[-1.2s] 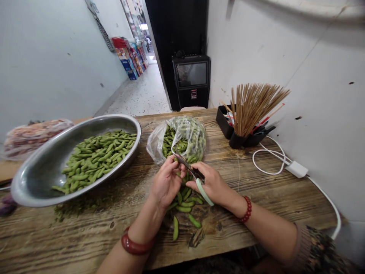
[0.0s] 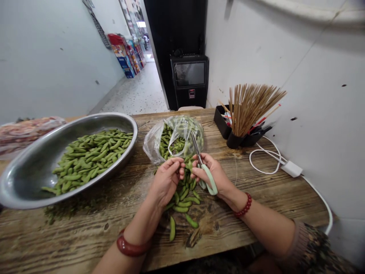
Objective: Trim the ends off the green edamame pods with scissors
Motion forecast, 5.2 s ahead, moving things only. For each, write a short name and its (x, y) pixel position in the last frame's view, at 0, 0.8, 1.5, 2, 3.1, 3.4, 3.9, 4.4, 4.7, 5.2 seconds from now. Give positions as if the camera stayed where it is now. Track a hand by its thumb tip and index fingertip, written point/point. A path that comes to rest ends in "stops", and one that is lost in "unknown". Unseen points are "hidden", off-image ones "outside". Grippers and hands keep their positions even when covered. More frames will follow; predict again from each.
scissors with mint-green handles: (202, 165) (198, 174) (196, 178) (196, 176) (195, 177) (195, 176) (198, 178) (214, 153) (215, 153) (215, 163)
handful of green edamame pods: (182, 166) (178, 162) (172, 168) (171, 166) (170, 165) (171, 164) (149, 164) (158, 163) (163, 164) (163, 164)
left hand: (182, 163)/(182, 162) (181, 164)/(181, 162) (183, 168)/(185, 167) (180, 167)/(179, 165) (177, 166)/(175, 163) (172, 164)/(170, 161) (153, 155)/(155, 155) (167, 161)/(169, 158) (169, 163)/(170, 159) (172, 163)/(168, 160)
right hand: (190, 171)/(194, 160) (188, 179)/(190, 161) (186, 190)/(186, 170) (186, 184)/(186, 170) (186, 187)/(185, 169) (187, 185)/(185, 169) (187, 189)/(189, 183) (203, 151)/(203, 148) (205, 151)/(204, 150) (219, 162)/(198, 158)

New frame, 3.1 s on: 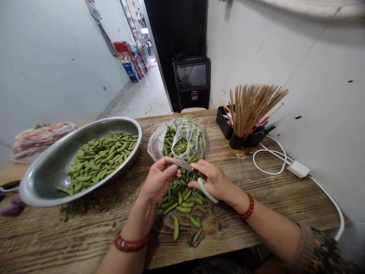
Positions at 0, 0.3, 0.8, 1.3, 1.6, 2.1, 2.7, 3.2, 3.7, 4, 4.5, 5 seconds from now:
scissors with mint-green handles: (197, 177) (197, 176) (200, 179) (216, 154) (216, 154) (216, 164) (198, 174) stops
handful of green edamame pods: (172, 166) (174, 164) (153, 165) (162, 164) (166, 165) (166, 165) (170, 166) stops
left hand: (179, 167)/(177, 164) (174, 165)/(173, 162) (157, 156)/(158, 156) (170, 162)/(172, 159) (172, 164)/(173, 160) (174, 164)/(171, 161) (180, 165)/(180, 163) (184, 168)/(184, 166) (183, 168)/(184, 167) (181, 167)/(182, 165) (182, 168)/(183, 168) (181, 169)/(183, 169)
right hand: (189, 187)/(187, 170) (189, 185)/(188, 169) (190, 189)/(192, 183) (205, 151)/(205, 148) (207, 152)/(206, 151) (219, 163)/(199, 159) (192, 188)/(188, 163) (190, 190)/(188, 164) (192, 183)/(189, 167) (191, 186)/(189, 164) (191, 187)/(189, 168) (191, 185)/(189, 170)

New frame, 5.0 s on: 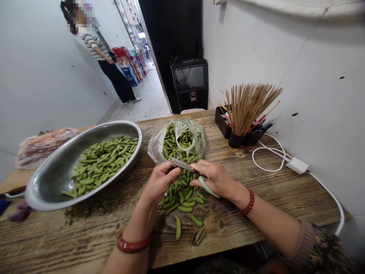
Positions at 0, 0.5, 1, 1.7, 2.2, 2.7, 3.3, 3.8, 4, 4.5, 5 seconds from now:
scissors with mint-green handles: (197, 174) (199, 173) (199, 174) (198, 176) (197, 181) (205, 167) (207, 170) (208, 167) (207, 166) (207, 170) (205, 169)
handful of green edamame pods: (172, 169) (171, 161) (172, 161) (174, 162) (162, 163) (168, 172) hidden hidden hidden (153, 194) (158, 183)
left hand: (182, 169)/(183, 169) (171, 162)/(168, 160) (172, 163)/(169, 161) (176, 164)/(172, 165) (162, 161)/(160, 158) (172, 171)/(172, 173) (181, 205)/(182, 205) (203, 227)/(205, 224) (193, 195)/(197, 192) (154, 197)/(154, 191) (166, 183)/(164, 184)
right hand: (192, 185)/(189, 171) (190, 183)/(191, 165) (189, 184)/(189, 168) (188, 184)/(187, 174) (186, 186)/(186, 182) (194, 171)/(193, 167) (193, 173)/(192, 168) (195, 170)/(194, 165) (195, 170)/(194, 166) (195, 174)/(193, 169) (194, 173)/(192, 169)

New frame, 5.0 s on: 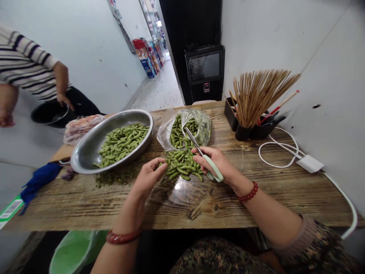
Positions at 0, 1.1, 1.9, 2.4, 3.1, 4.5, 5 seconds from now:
scissors with mint-green handles: (203, 155) (196, 162) (194, 166) (196, 163) (194, 164) (198, 160) (199, 159)
handful of green edamame pods: (163, 164) (175, 155) (173, 159) (176, 155) (167, 156) hidden hidden
left hand: (169, 165)/(168, 166) (179, 156)/(179, 156) (181, 158)/(181, 159) (179, 157)/(179, 157) (173, 153)/(170, 152) unknown
right hand: (192, 158)/(192, 155) (189, 173)/(187, 154) (188, 176)/(186, 157) (189, 171)/(188, 156) (187, 176)/(187, 156) (188, 168)/(190, 153) (189, 166)/(191, 151)

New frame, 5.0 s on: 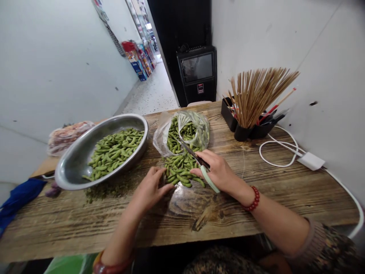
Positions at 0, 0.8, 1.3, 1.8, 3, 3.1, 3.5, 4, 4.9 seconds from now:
scissors with mint-green handles: (201, 164) (204, 161) (201, 166) (196, 171) (198, 168) (198, 168) (197, 169) (195, 171) (198, 169)
small bunch of green edamame pods: (164, 177) (176, 163) (166, 162) (171, 165) (172, 161) (171, 159) (170, 161) (174, 166) (165, 160)
left hand: (172, 183)/(171, 169) (180, 165)/(181, 158) (178, 163)/(178, 161) (181, 164)/(181, 163) (176, 163)/(181, 157) (177, 163)/(180, 158) (177, 161)/(179, 165) (183, 165)/(186, 170) (175, 163)/(173, 158)
right hand: (191, 173)/(192, 157) (194, 167)/(194, 152) (192, 174)/(191, 159) (191, 185)/(187, 165) (191, 177)/(189, 162) (191, 178)/(189, 163) (191, 181)/(187, 163) (190, 186)/(186, 165) (191, 178)/(189, 163)

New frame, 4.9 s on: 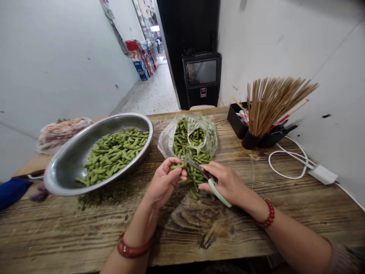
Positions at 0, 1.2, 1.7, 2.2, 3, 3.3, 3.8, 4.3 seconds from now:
left hand: (185, 170)/(181, 164) (189, 172)/(187, 171) (188, 172)/(188, 171) (186, 169)/(186, 164) (187, 169)/(184, 163) (184, 165)/(179, 165) (183, 165)/(182, 163) (186, 168)/(186, 166)

